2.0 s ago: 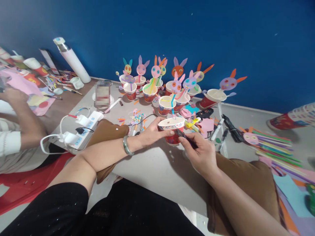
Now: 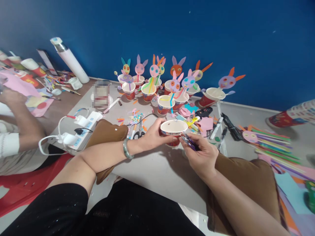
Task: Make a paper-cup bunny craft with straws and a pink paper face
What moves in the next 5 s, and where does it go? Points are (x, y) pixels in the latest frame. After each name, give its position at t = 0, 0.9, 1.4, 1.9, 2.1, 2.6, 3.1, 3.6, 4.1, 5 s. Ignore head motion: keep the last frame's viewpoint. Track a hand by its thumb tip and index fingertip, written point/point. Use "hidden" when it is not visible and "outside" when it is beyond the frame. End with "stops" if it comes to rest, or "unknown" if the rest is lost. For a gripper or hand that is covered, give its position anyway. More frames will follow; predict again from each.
red paper cup: (173, 132) (170, 130) (170, 128) (169, 127) (169, 129) stops
black thread snips: (190, 143) (193, 148) (190, 139) (188, 131) stops
left hand: (180, 139)/(169, 125) (174, 131)/(167, 120) (172, 124)/(171, 119) (173, 125)/(170, 118) (175, 127)/(169, 119) (175, 128)/(167, 120) (178, 133)/(165, 120) (178, 133)/(165, 121) (177, 131)/(167, 121) (177, 130)/(170, 121)
right hand: (181, 139)/(182, 135) (181, 142)/(182, 147) (182, 140)/(188, 140) (184, 134)/(189, 131) (184, 135)/(190, 131) (184, 135)/(191, 133) stops

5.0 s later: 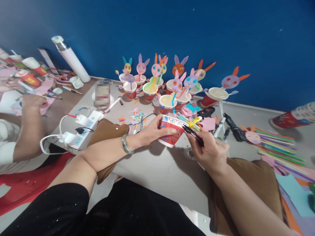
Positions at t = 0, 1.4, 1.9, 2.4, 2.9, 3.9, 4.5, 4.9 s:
black thread snips: (191, 132) (190, 133) (190, 133) (189, 133) (189, 134) (190, 146) (188, 148) (187, 156)
left hand: (179, 130)/(172, 121) (179, 134)/(176, 122) (179, 134)/(175, 123) (179, 135)/(175, 124) (180, 135)/(176, 124) (180, 142)/(174, 127) (181, 146)/(172, 128) (181, 145)/(173, 127)
right hand: (187, 135)/(193, 135) (188, 135)/(192, 136) (187, 135)/(192, 136) (186, 135)/(192, 137) (187, 136)/(191, 137) (185, 142)/(188, 139) (184, 145)/(183, 138) (185, 147)/(183, 148)

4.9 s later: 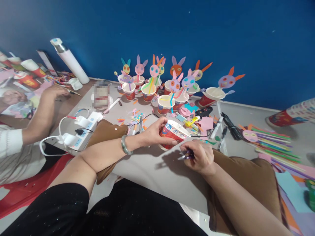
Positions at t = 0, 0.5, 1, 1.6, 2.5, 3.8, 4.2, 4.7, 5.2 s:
red paper cup: (173, 134) (174, 134) (163, 118) (157, 112) (161, 117) (175, 133) (175, 135) stops
black thread snips: (186, 155) (186, 153) (169, 151) (162, 157) stops
yellow and blue straws: hidden hidden (148, 139) (148, 139) (167, 134) (192, 136) (192, 135) (192, 137) (196, 136)
left hand: (179, 145)/(171, 127) (179, 146)/(173, 127) (172, 126)/(166, 112) (169, 119)/(158, 102) (173, 126)/(166, 111) (177, 147)/(177, 121) (178, 149)/(177, 123) stops
right hand: (183, 147)/(181, 147) (182, 143)/(181, 142) (169, 150)/(174, 152) (161, 142)/(159, 137) (169, 133)/(169, 134) (187, 137)/(190, 137) (187, 136)/(189, 136) (184, 137)/(181, 138) (182, 136)/(183, 138)

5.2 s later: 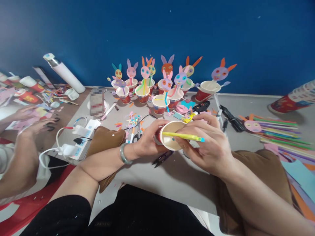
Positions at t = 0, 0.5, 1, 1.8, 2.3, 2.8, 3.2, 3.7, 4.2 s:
red paper cup: (170, 136) (170, 135) (170, 135) (168, 129) (168, 122) (168, 122) (171, 124) stops
yellow and blue straws: (184, 136) (186, 137) (184, 137) (185, 131) (186, 131) (184, 129) (192, 120) (189, 125) (192, 127)
left hand: (176, 149)/(171, 124) (176, 150)/(171, 124) (175, 149)/(170, 124) (172, 143)/(169, 119) (161, 116)/(161, 121) (162, 118)/(163, 124) (163, 120)/(164, 125) (163, 119)/(163, 124) (160, 117)/(162, 119)
right hand: (176, 136)/(177, 138) (180, 137)/(179, 138) (178, 137)/(176, 138) (173, 129)/(174, 132) (174, 126)/(176, 132) (173, 126)/(172, 130) (173, 119)/(172, 123) (172, 122)/(170, 125) (174, 124)/(172, 126)

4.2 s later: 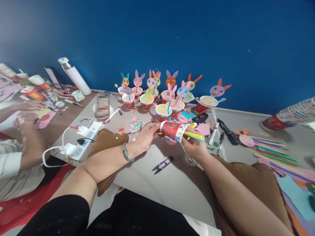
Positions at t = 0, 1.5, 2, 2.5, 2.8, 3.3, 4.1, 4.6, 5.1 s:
red paper cup: (173, 131) (171, 141) (169, 133) (169, 133) (169, 133) (174, 139) (174, 143) (173, 140) (173, 139)
yellow and blue straws: (193, 136) (182, 133) (174, 122) (173, 122) (173, 122) (180, 131) (183, 142) (185, 142) (186, 143)
left hand: (163, 124)/(164, 127) (173, 156)/(176, 136) (173, 147)/(170, 126) (172, 145)/(169, 125) (172, 146)/(169, 125) (178, 154)/(175, 129) (178, 157)/(176, 133) (177, 155)/(174, 130) (178, 154)/(173, 130)
right hand: (176, 132)/(174, 134) (179, 142)/(177, 141) (184, 119)/(182, 118) (190, 125)/(190, 129) (192, 124)/(192, 124) (181, 134)/(184, 128) (183, 141)/(184, 143) (185, 141)/(187, 145) (186, 141)/(189, 146)

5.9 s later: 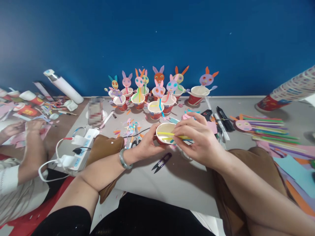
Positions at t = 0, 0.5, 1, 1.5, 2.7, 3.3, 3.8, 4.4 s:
red paper cup: (166, 134) (165, 137) (165, 139) (165, 139) (165, 141) stops
yellow and blue straws: (174, 136) (168, 138) (165, 140) (167, 140) (166, 142) (165, 142) (176, 144) (177, 142)
left hand: (173, 149)/(166, 127) (175, 150)/(170, 128) (173, 150)/(173, 131) (174, 149)/(174, 134) (173, 151)/(175, 135) (173, 151)/(176, 138) (173, 154)/(175, 142) (174, 156)/(177, 141)
right hand: (176, 134)/(176, 139) (175, 134)/(173, 141) (170, 137)/(170, 142) (169, 136)/(169, 142) (169, 139)/(169, 146) (167, 140)/(167, 146) stops

